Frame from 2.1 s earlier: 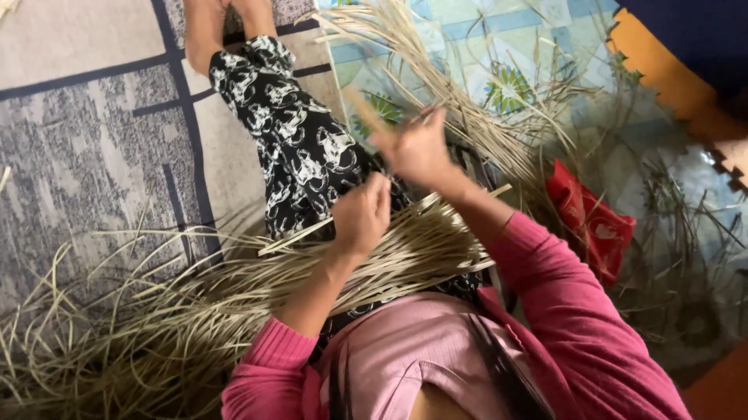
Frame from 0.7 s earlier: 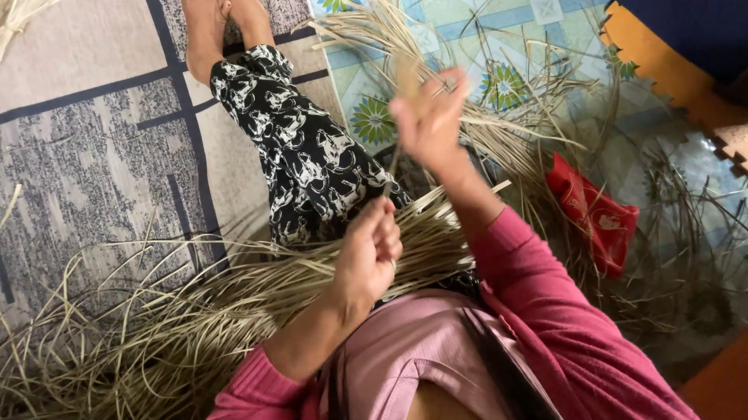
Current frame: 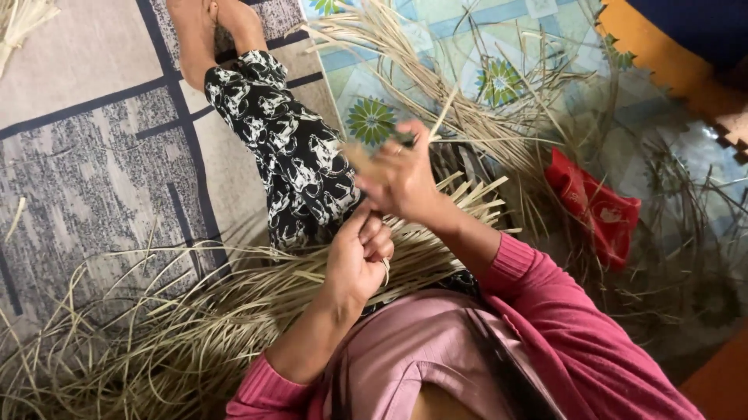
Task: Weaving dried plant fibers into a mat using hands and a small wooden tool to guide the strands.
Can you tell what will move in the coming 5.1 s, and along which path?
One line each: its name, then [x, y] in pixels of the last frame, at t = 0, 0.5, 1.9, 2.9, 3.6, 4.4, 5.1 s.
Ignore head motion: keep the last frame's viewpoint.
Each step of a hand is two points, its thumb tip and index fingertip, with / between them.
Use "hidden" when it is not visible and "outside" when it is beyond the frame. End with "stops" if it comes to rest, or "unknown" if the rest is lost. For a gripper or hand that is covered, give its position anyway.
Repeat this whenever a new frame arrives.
flat wooden tool: [365, 163] [442, 76] [355, 144] [435, 84] [607, 32] [456, 121] [555, 96]
long dried fiber strand: [380, 216] [402, 173] [268, 240] [378, 176] [430, 141] [403, 154] [370, 144]
left hand: [368, 205]/[370, 216] [370, 218]/[377, 225] [364, 217]/[366, 214] [329, 186]/[306, 163] [356, 195]/[359, 208] [388, 179]/[395, 174] [358, 177]/[362, 185]
right hand: [347, 177]/[363, 171] [430, 89]/[428, 99] [357, 180]/[377, 193] [426, 107]/[427, 144] [593, 54]/[604, 43] [429, 142]/[418, 143] [523, 96]/[511, 106]

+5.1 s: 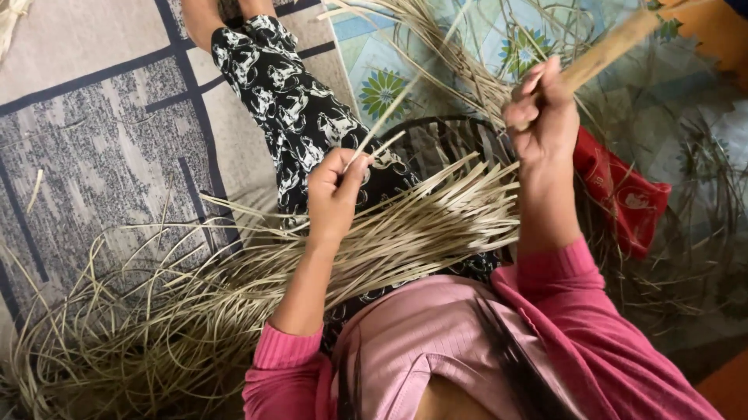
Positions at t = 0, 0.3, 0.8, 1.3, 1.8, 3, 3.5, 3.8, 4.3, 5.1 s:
flat wooden tool: [590, 64] [499, 110] [400, 144] [386, 122] [563, 45] [489, 93] [378, 150] [532, 28] [362, 148] [366, 103]
long dried fiber strand: [380, 123] [393, 126] [393, 175] [395, 173] [449, 143] [411, 148] [376, 198] [429, 161] [379, 210] [280, 152]
left hand: [367, 159]/[371, 168] [386, 154]/[388, 163] [402, 186]/[400, 178] [388, 186]/[396, 189] [374, 226]/[373, 242] [387, 176]/[398, 186] [368, 181]/[376, 193] [371, 226]/[377, 236] [366, 218]/[365, 223] [306, 178]/[271, 142]
right hand: [552, 64]/[538, 77] [494, 114]/[445, 131] [381, 157]/[393, 152] [370, 137]/[395, 150] [533, 32]/[542, 19] [448, 105]/[459, 87] [374, 155]/[385, 154] [506, 43]/[496, 74] [365, 168]/[390, 186] [370, 124]/[381, 127]

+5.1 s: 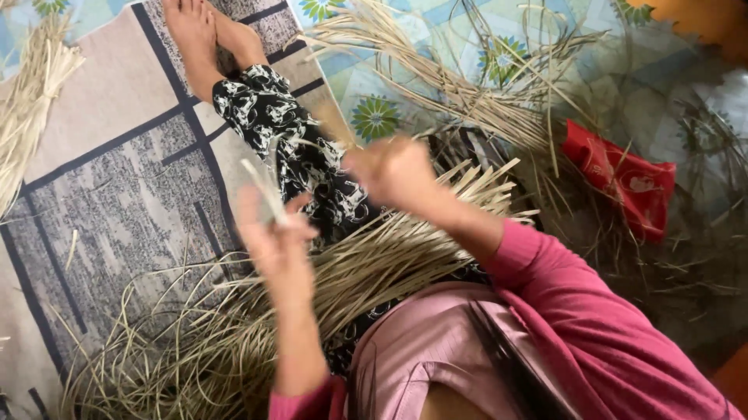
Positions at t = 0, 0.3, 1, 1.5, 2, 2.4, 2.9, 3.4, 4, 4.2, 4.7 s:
flat wooden tool: [342, 138] [312, 204] [404, 60] [322, 140] [331, 139] [382, 124] [334, 240] [463, 25] [295, 192] [303, 191] [296, 207]
long dried fiber strand: [269, 192] [326, 226] [358, 196] [360, 217] [349, 213] [367, 204] [341, 258] [356, 219] [312, 215] [305, 208] [338, 234]
left hand: [293, 212]/[258, 185] [338, 228]/[344, 213] [345, 240]/[350, 247] [354, 237]/[366, 240] [335, 237]/[344, 238] [347, 252]/[356, 251] [338, 233]/[344, 227] [319, 274]/[329, 270] [335, 228]/[335, 214] [350, 228]/[342, 215] [344, 233]/[359, 229]
right hand: [348, 156]/[360, 157] [322, 214]/[342, 204] [396, 80]/[405, 80] [329, 160]/[336, 154] [344, 150]/[327, 113] [364, 112]/[370, 108] [337, 215]/[346, 220] [445, 45]/[456, 23] [315, 209]/[340, 207] [322, 209]/[345, 205] [316, 205]/[331, 196]

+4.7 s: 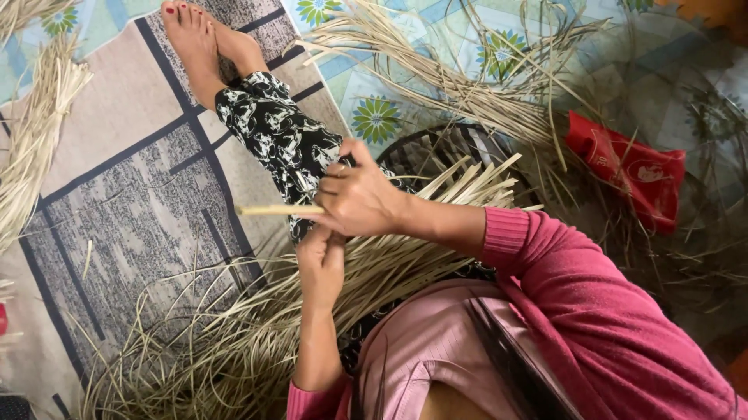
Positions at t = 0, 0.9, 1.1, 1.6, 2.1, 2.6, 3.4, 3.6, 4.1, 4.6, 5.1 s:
flat wooden tool: [286, 210] [300, 197] [303, 185] [359, 58] [362, 78] [293, 173] [270, 176] [311, 97] [400, 32] [368, 189] [462, 22]
long dried fiber strand: [331, 236] [336, 233] [342, 229] [353, 195] [331, 240] [333, 230] [310, 234] [337, 226] [356, 202] [329, 216] [326, 215]
left hand: [338, 234]/[353, 230] [342, 234]/[359, 227] [345, 237]/[358, 250] [328, 269]/[340, 272] [304, 226]/[308, 222] [318, 227]/[319, 241] [334, 261]/[341, 260] [328, 294]/[339, 295] [309, 308]/[318, 307] [321, 232]/[334, 228] [261, 296]/[261, 276]
right hand: [305, 208]/[322, 198] [311, 210]/[331, 207] [308, 202]/[326, 195] [355, 75]/[364, 64] [360, 107]/[360, 74] [300, 205]/[343, 227] [282, 194]/[297, 191] [314, 114]/[314, 94] [395, 45]/[412, 71] [359, 179]/[357, 166] [448, 39]/[467, 18]

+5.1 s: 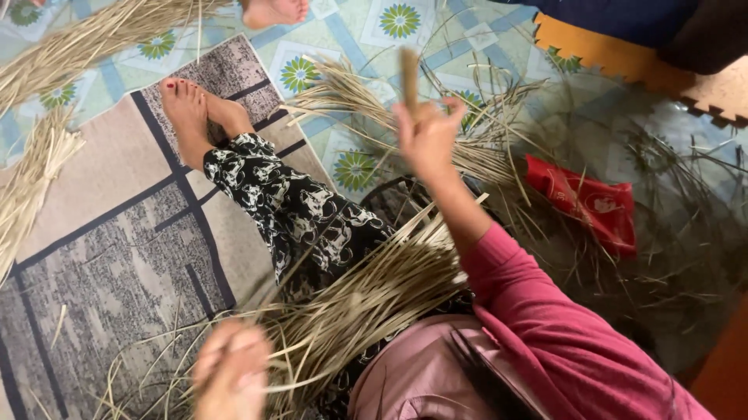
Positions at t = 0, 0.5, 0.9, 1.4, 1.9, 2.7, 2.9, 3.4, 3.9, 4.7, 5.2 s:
flat wooden tool: [409, 91] [357, 157] [321, 226] [339, 191] [351, 182] [292, 255] [290, 263] [307, 275] [325, 215] [405, 150] [352, 224]
long dried fiber strand: [298, 262] [218, 280] [254, 253] [309, 245] [276, 269] [196, 217] [170, 193] [242, 224] [264, 236] [260, 239] [249, 251]
left hand: [235, 347]/[235, 326] [64, 350]/[71, 332] [283, 257]/[249, 220] [312, 264]/[292, 227] [229, 299]/[232, 288] [186, 330]/[188, 324] [161, 336]/[167, 329] [292, 312]/[285, 306] [315, 281]/[314, 277] [328, 295]/[334, 286] [315, 279]/[315, 280]
right hand: [399, 104]/[413, 88] [350, 180]/[342, 207] [313, 256]/[310, 262] [331, 219]/[334, 232] [340, 202]/[344, 217] [293, 276]/[269, 282] [302, 298]/[285, 299] [328, 299]/[330, 276] [335, 246]/[334, 255] [383, 155]/[381, 187] [332, 271]/[318, 266]

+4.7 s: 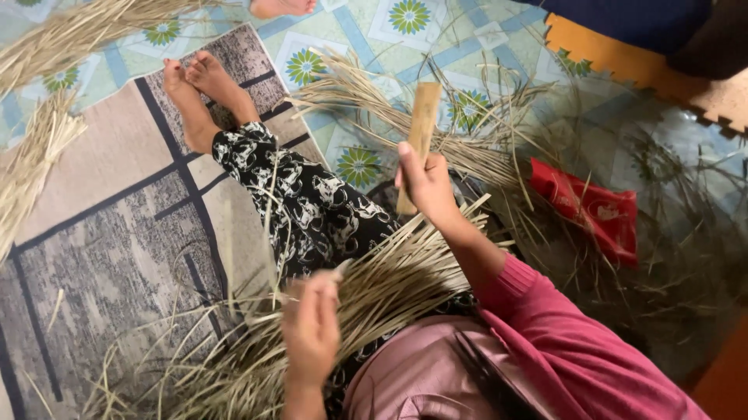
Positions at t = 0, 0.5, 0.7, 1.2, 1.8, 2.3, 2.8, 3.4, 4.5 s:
flat wooden tool: [417, 146] [363, 217] [388, 182] [549, 100] [418, 180] [412, 185] [460, 151] [470, 97] [365, 160]
long dried fiber strand: [271, 228] [259, 240] [310, 253] [262, 267] [278, 265] [365, 232] [361, 217] [372, 209] [368, 252]
left hand: [337, 286]/[342, 278] [324, 271]/[323, 271] [297, 271]/[303, 266] outside/[5, 398] [308, 265]/[304, 266] [355, 239]/[364, 237] [305, 252]/[316, 253] [304, 285]/[312, 286] [349, 318]/[357, 315]
right hand: [395, 150]/[391, 182] [341, 263]/[327, 257] [361, 222]/[355, 222] [526, 87]/[517, 91] [378, 211]/[376, 217] [386, 226]/[376, 218] [428, 177]/[421, 183] [464, 116]/[467, 118] [385, 133]/[362, 118]

